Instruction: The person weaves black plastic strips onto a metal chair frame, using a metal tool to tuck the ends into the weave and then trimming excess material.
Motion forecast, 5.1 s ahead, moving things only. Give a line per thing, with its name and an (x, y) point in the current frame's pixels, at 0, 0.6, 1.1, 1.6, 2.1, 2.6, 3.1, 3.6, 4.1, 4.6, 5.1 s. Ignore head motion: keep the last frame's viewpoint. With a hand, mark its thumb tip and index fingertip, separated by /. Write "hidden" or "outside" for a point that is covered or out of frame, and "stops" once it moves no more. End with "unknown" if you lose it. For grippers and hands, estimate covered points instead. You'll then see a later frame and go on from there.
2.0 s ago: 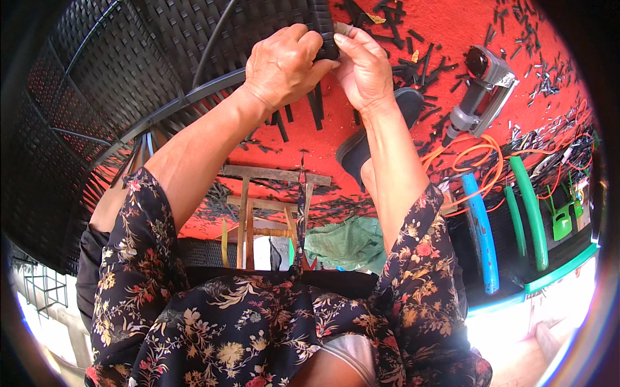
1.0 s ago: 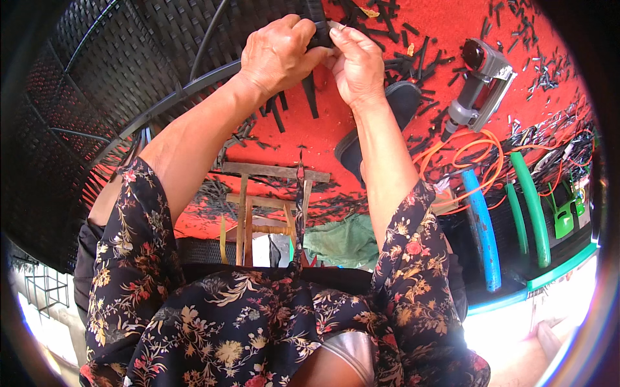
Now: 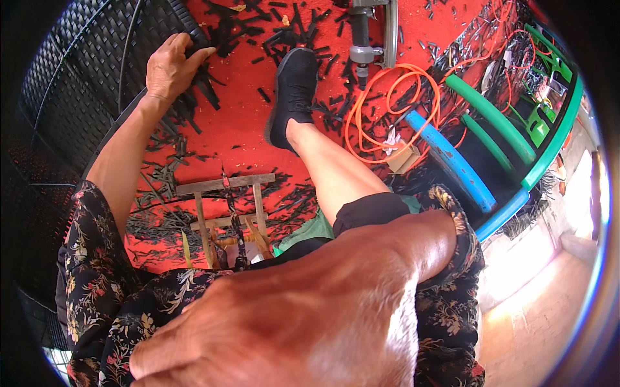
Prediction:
black woven chair frame: (82, 102) (72, 103) (77, 61) (84, 27) (64, 53) (51, 123) (60, 149) (65, 145) (68, 143) (71, 138) (71, 136)
metal tucking tool with wrapped handle: hidden hidden hidden hidden hidden (492, 256) (255, 75) (261, 79) (259, 76) (242, 73) (233, 79)
left hand: (211, 50)/(186, 52) (209, 53)/(186, 54) (207, 47)/(190, 46) (193, 45)/(175, 46) (189, 55)/(186, 47) (214, 53)/(190, 55) (228, 62)/(200, 62) (229, 64)/(200, 68) (231, 63)/(204, 64) (221, 60)/(198, 62) (220, 54)/(199, 56)
right hand: outside outside (263, 282)/(247, 202) (469, 257)/(473, 255) (473, 244)/(484, 236) (508, 246)/(518, 231) (259, 87)/(251, 56) (263, 86)/(258, 59) (258, 82)/(251, 56) (244, 81)/(238, 58) (222, 75)/(216, 61)

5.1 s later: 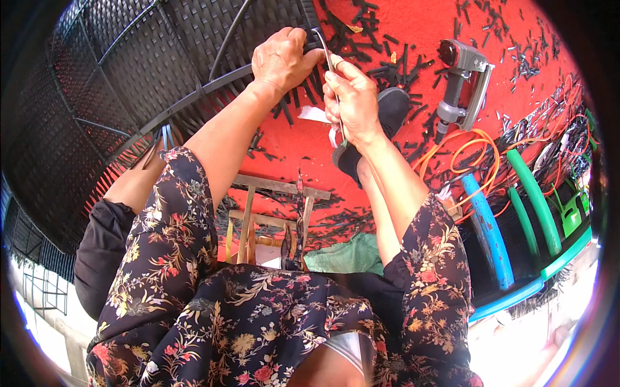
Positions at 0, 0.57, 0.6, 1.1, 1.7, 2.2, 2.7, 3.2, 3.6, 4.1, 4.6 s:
black woven chair frame: (140, 75) (140, 71) (141, 70) (141, 72) (134, 57) (132, 47) (133, 37) (131, 39) (133, 43) stops
metal tucking tool with wrapped handle: (333, 82) (297, 71) (296, 71) (309, 65) (297, 50) (288, 46) (285, 34) (272, 21) (274, 25) (291, 20) (262, 27)
left hand: (321, 53)/(299, 47) (299, 44)/(298, 39) (298, 43)/(297, 38) (299, 46)/(299, 44) (294, 43)/(301, 40) (274, 65)/(287, 40) (287, 48)/(279, 26) (263, 26)/(272, 15) (267, 28)/(274, 16) (285, 40)/(282, 27) (247, 46)/(257, 29)
right hand: (326, 75)/(321, 59) (295, 53)/(302, 47) (294, 53)/(301, 46) (304, 66)/(315, 47) (292, 44)/(306, 28) (285, 43)/(304, 20) (281, 18)/(300, 10) outside outside (290, 15)/(298, 16) (307, 5)/(319, 6)

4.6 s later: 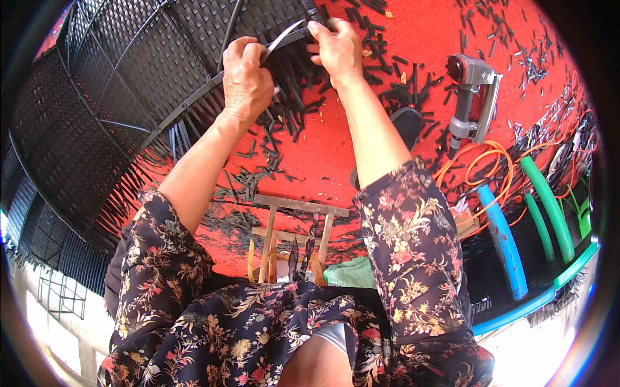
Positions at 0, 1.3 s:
black woven chair frame: (145, 68) (164, 56)
metal tucking tool with wrapped handle: (268, 49) (308, 67)
left hand: (255, 69)/(264, 52) (311, 77)/(310, 59)
right hand: (311, 23)/(323, 23) (305, 49)/(309, 54)

